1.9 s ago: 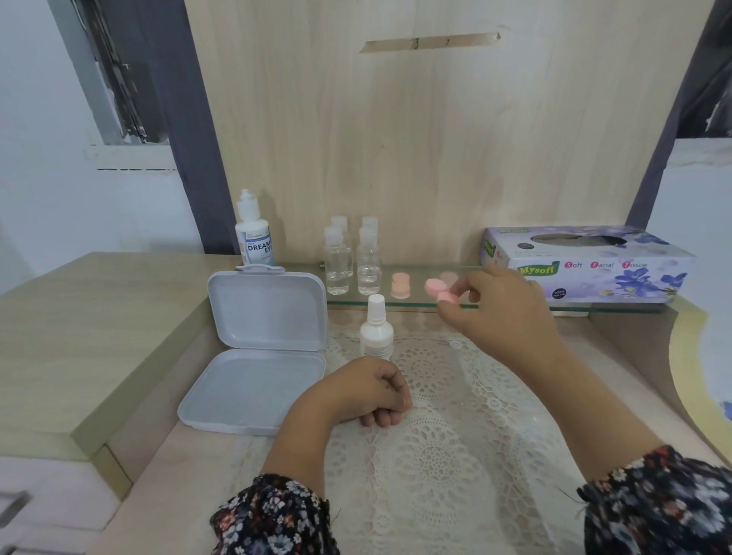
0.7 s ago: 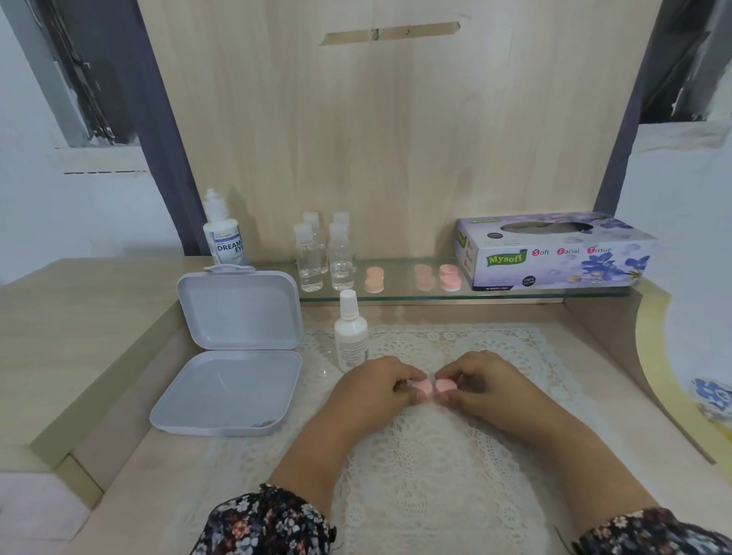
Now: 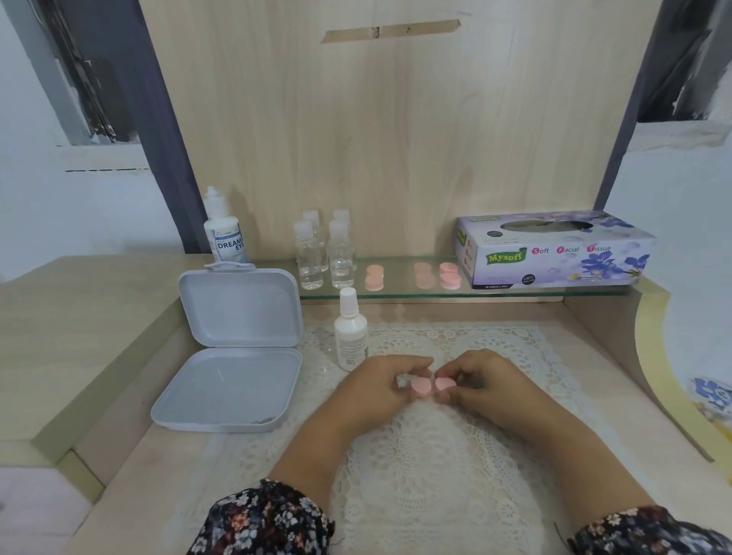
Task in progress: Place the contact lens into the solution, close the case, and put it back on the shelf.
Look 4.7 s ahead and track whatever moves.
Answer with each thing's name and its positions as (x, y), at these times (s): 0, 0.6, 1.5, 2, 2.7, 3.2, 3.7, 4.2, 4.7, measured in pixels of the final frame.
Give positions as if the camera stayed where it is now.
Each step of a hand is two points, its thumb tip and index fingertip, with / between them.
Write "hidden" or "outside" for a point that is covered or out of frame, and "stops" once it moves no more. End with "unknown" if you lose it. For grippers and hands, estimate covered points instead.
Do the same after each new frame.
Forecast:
pink lens case cap: (421, 386) (421, 383) (421, 382) (423, 381) (422, 382) (422, 381) (421, 382) (423, 376) (412, 368)
left hand: (424, 388)/(432, 353) (434, 395)/(430, 350) (433, 391)/(429, 346) (431, 388)/(431, 374) (435, 391)/(432, 360) (432, 387)/(427, 357) (437, 396)/(426, 357) (430, 378)/(423, 352) (409, 358)/(411, 359)

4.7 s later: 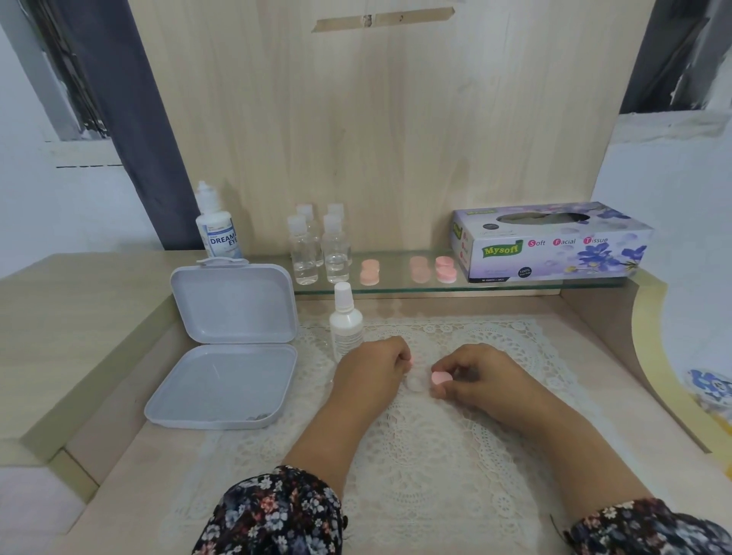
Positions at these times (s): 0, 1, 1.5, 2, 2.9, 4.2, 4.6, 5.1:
left hand: (405, 353)/(407, 354) (422, 381)/(419, 363) stops
right hand: (429, 390)/(430, 378) (432, 383)/(425, 350) (431, 383)/(427, 343) stops

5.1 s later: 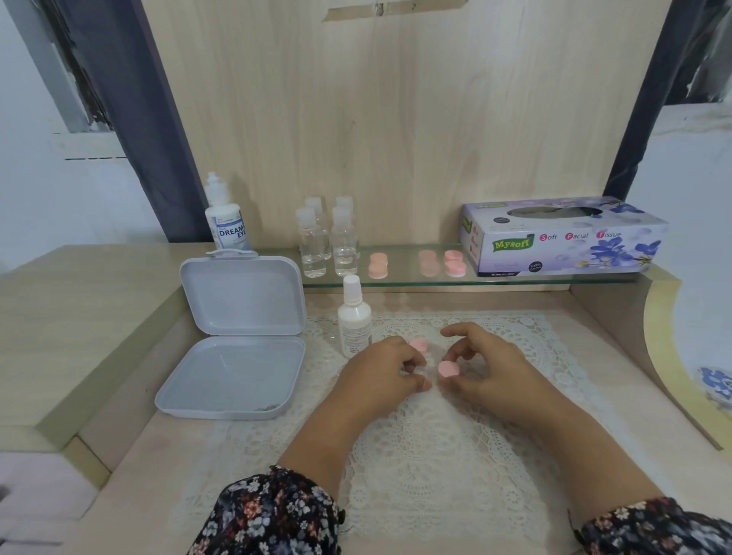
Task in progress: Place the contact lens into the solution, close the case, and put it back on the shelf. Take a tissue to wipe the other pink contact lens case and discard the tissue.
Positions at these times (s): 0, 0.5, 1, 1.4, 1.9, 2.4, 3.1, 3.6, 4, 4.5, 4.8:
clear contact lens case base: (432, 372) (431, 374) (428, 370) (408, 365) (312, 348) (265, 346) (287, 332) (420, 364) (426, 375) hidden hidden
pink lens case cap: (448, 368) (452, 357) (443, 347) stops
left hand: (431, 376)/(428, 358) (430, 377)/(425, 358) (427, 373)/(421, 357) (407, 366)/(406, 353) (310, 350)/(309, 341) (240, 375)/(252, 345) (283, 337)/(271, 325) (421, 368)/(413, 353) (420, 368)/(420, 357) (449, 286)/(458, 296) (506, 201)/(509, 211)
right hand: (439, 373)/(438, 332) (450, 356)/(452, 354) (447, 348)/(441, 336) (450, 351)/(443, 343) (424, 349)/(415, 352) (364, 362)/(356, 367) (408, 353)/(398, 355) (454, 347)/(446, 353) (453, 346)/(445, 352) (497, 277)/(488, 280) (566, 197)/(552, 197)

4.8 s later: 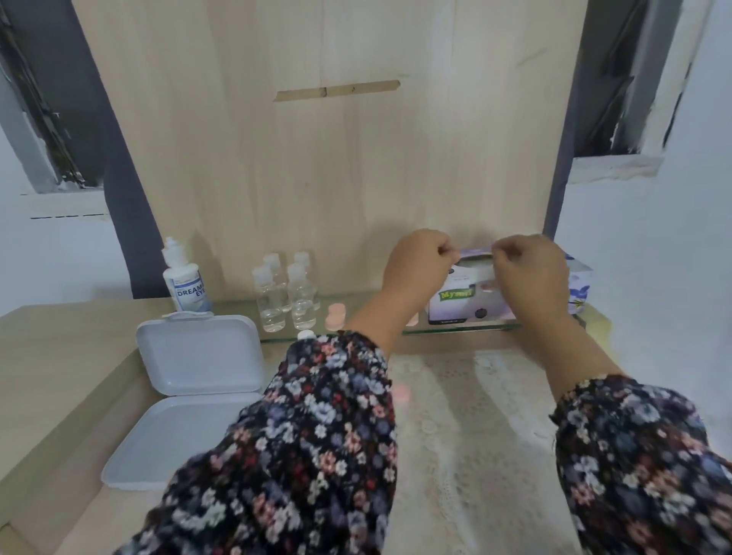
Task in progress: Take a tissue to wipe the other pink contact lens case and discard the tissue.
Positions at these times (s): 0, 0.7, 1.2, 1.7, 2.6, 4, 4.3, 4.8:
white tissue: hidden hidden hidden hidden (487, 250) (378, 417) (381, 412) (351, 380)
left hand: (449, 255)/(452, 263) (463, 263)/(466, 265) (460, 259)/(460, 248) (487, 273)/(478, 279) (461, 229)/(464, 234) (369, 438)/(386, 421) (378, 448)/(384, 432) (348, 386)/(358, 383)
right hand: (502, 248)/(492, 247) (513, 259)/(502, 268) (513, 261)/(501, 271) (510, 261)/(495, 265) (514, 257)/(500, 259) (386, 434)/(389, 414) (385, 440)/(389, 420) (386, 441)/(391, 419)

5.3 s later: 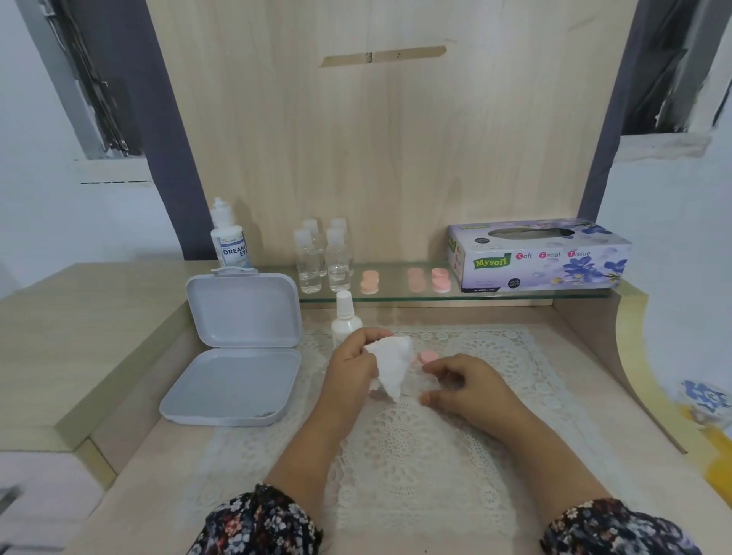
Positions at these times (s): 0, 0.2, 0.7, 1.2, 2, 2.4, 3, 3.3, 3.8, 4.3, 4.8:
clear contact lens case base: (416, 387) (416, 387) (414, 386) (414, 386) (427, 386) (418, 384) (430, 384) (421, 383) (431, 385) (428, 383) (418, 382)
white tissue: (392, 362) (391, 357) (398, 351) (398, 343) (415, 372) (403, 342) (434, 371) (402, 353) (432, 368) (420, 372) (404, 344)
left hand: (375, 368)/(397, 342) (375, 360)/(390, 332) (386, 349)/(383, 343) (392, 340)/(393, 340) (413, 374)/(417, 363) (403, 358)/(411, 351) (419, 370)/(432, 360) (399, 344)/(396, 334) (421, 364)/(428, 360) (425, 383)/(437, 372) (393, 341)/(399, 343)
right hand: (417, 398)/(419, 369) (416, 398)/(421, 356) (419, 370)/(425, 375) (428, 370)/(402, 358) (422, 383)/(426, 374) (419, 382)/(427, 376) (417, 380)/(430, 387) (418, 385)/(427, 373) (418, 382)/(436, 390) (416, 386)/(422, 381) (419, 385)/(427, 372)

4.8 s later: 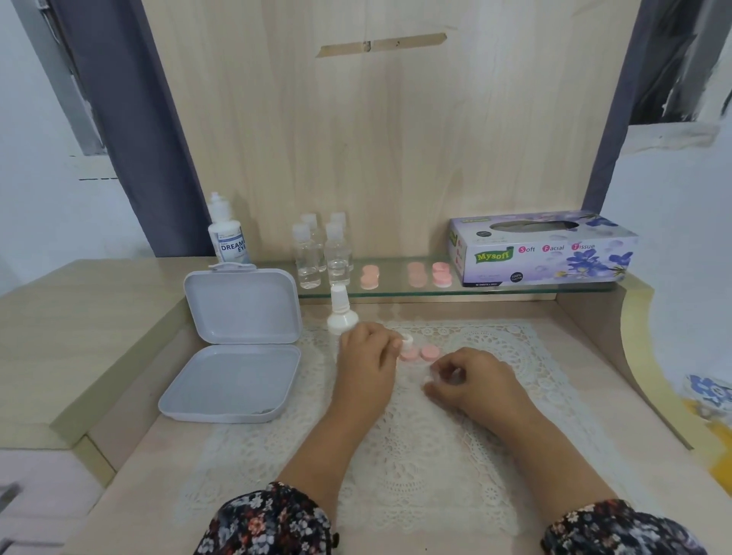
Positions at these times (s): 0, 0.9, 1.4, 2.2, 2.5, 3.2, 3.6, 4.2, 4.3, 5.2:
clear contact lens case base: (420, 378) (423, 377) (424, 377) (430, 365) (429, 358) (429, 357) (424, 349) (416, 346) stops
white tissue: (405, 340) (417, 362) (416, 366) (420, 355) (419, 346) (419, 353) (418, 365) (432, 355) (434, 356) (426, 360)
left hand: (394, 337)/(400, 339) (406, 363)/(419, 356) (409, 357)/(416, 356) (417, 368)/(419, 363) (410, 356)/(418, 352) (416, 353)/(423, 350) (423, 357)/(424, 338) (420, 354)/(422, 337) (419, 355)/(423, 340) (415, 352)/(421, 334)
right hand: (421, 381)/(429, 368) (428, 383)/(422, 360) (426, 387)/(423, 365) (425, 373)/(434, 367) (435, 367)/(440, 359) (434, 361)/(438, 345) (435, 359)/(435, 341) (458, 340)/(453, 346) (459, 336)/(453, 341) (436, 344)/(434, 337)

